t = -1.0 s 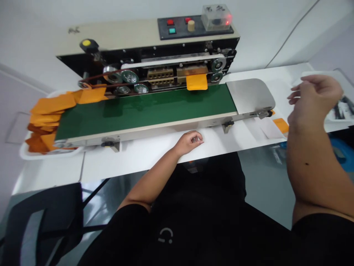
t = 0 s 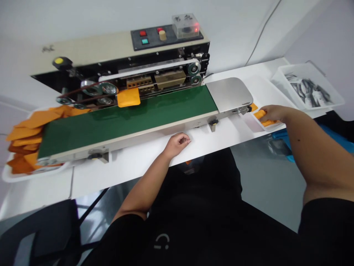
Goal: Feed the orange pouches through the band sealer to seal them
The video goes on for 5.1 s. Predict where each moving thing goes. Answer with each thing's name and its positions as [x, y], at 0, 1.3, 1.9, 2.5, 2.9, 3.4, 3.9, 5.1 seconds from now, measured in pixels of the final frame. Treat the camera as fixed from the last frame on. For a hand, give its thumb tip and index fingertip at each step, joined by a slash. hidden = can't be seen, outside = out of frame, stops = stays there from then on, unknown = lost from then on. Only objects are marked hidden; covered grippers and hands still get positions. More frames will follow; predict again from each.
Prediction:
stack of orange pouches: [263, 117] [196, 139] stops
orange pouch: hidden hidden hidden hidden hidden hidden [215, 89] [41, 127]
left hand: [190, 141]/[188, 142] [193, 145]/[189, 131] [193, 146]/[190, 131] [193, 146]/[191, 131] [193, 147]/[193, 133] stops
right hand: [259, 121]/[258, 116] [197, 141]/[201, 136] [201, 139]/[201, 136] [203, 141]/[204, 140] [203, 144]/[203, 133] [204, 144]/[204, 146] [221, 93]/[221, 91] [199, 143]/[199, 135]

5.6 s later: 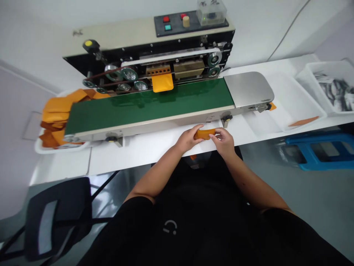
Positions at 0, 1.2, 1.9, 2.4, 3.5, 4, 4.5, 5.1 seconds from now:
orange pouch: hidden [235, 95] [219, 73] [73, 101] stops
orange pouch: hidden hidden hidden hidden hidden [219, 117] [229, 70] [225, 70]
right hand: [211, 135]/[212, 134] [238, 99]/[245, 95] [224, 77]/[226, 72] unknown

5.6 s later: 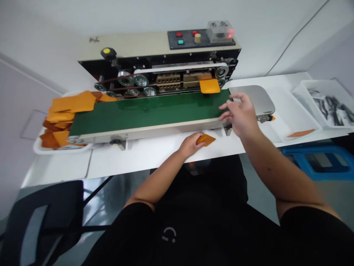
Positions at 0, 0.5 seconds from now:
right hand: [225, 103]/[230, 101] [211, 144]/[212, 140]

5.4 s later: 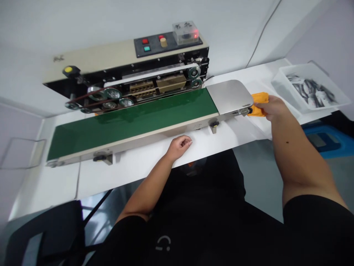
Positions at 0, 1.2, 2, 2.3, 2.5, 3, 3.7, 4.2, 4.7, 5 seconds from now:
stack of orange pouches: [259, 103] [195, 142] [196, 139] [189, 141] [192, 140] [192, 140] [193, 140] [193, 140] [194, 141] [191, 143]
orange pouch: hidden hidden hidden [200, 136] [202, 129] [210, 82] [184, 88] stops
right hand: [257, 102]/[259, 96] [198, 144]/[198, 140] [197, 143]/[201, 138] [202, 139]/[203, 134] [205, 128]/[206, 127] [218, 90]/[216, 87] [202, 92]/[203, 95] [198, 144]/[199, 135] [200, 141]/[200, 135] [207, 139]/[207, 138]

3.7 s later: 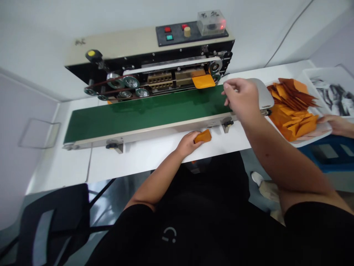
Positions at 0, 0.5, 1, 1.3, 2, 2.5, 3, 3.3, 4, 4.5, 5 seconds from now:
orange pouch: hidden hidden hidden [220, 136] [235, 79] [207, 82] [173, 92] stops
orange pouch: hidden hidden hidden hidden [202, 140] [201, 140] [201, 140] [200, 140] [215, 134] [259, 78] [236, 78]
right hand: [224, 87]/[222, 90] [209, 141]/[210, 132] [211, 139]/[212, 133] [221, 137]/[221, 136] [240, 86]/[243, 78] [217, 81]/[220, 77] [215, 142]/[216, 138] [207, 145]/[208, 139] [223, 139]/[223, 136] [261, 92]/[264, 86] [245, 85]/[244, 81]

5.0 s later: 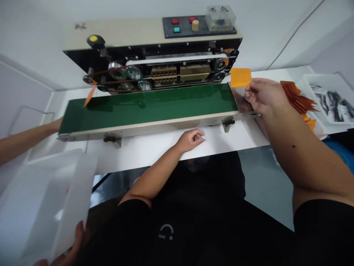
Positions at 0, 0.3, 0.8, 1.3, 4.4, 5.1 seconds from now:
orange pouch: [241, 77] [234, 77] [228, 76] [207, 80] hidden hidden
stack of orange pouches: hidden hidden hidden hidden [225, 136] [205, 137]
left hand: [204, 140]/[202, 138] [204, 140]/[202, 138] [204, 141]/[202, 138] [204, 140]/[202, 138] [205, 151]/[200, 129] [206, 142]/[205, 130]
right hand: [249, 85]/[248, 81] [243, 85]/[242, 80] [238, 83]/[235, 80] [226, 87]/[227, 84] [223, 146]/[225, 137] [206, 140]/[206, 129]

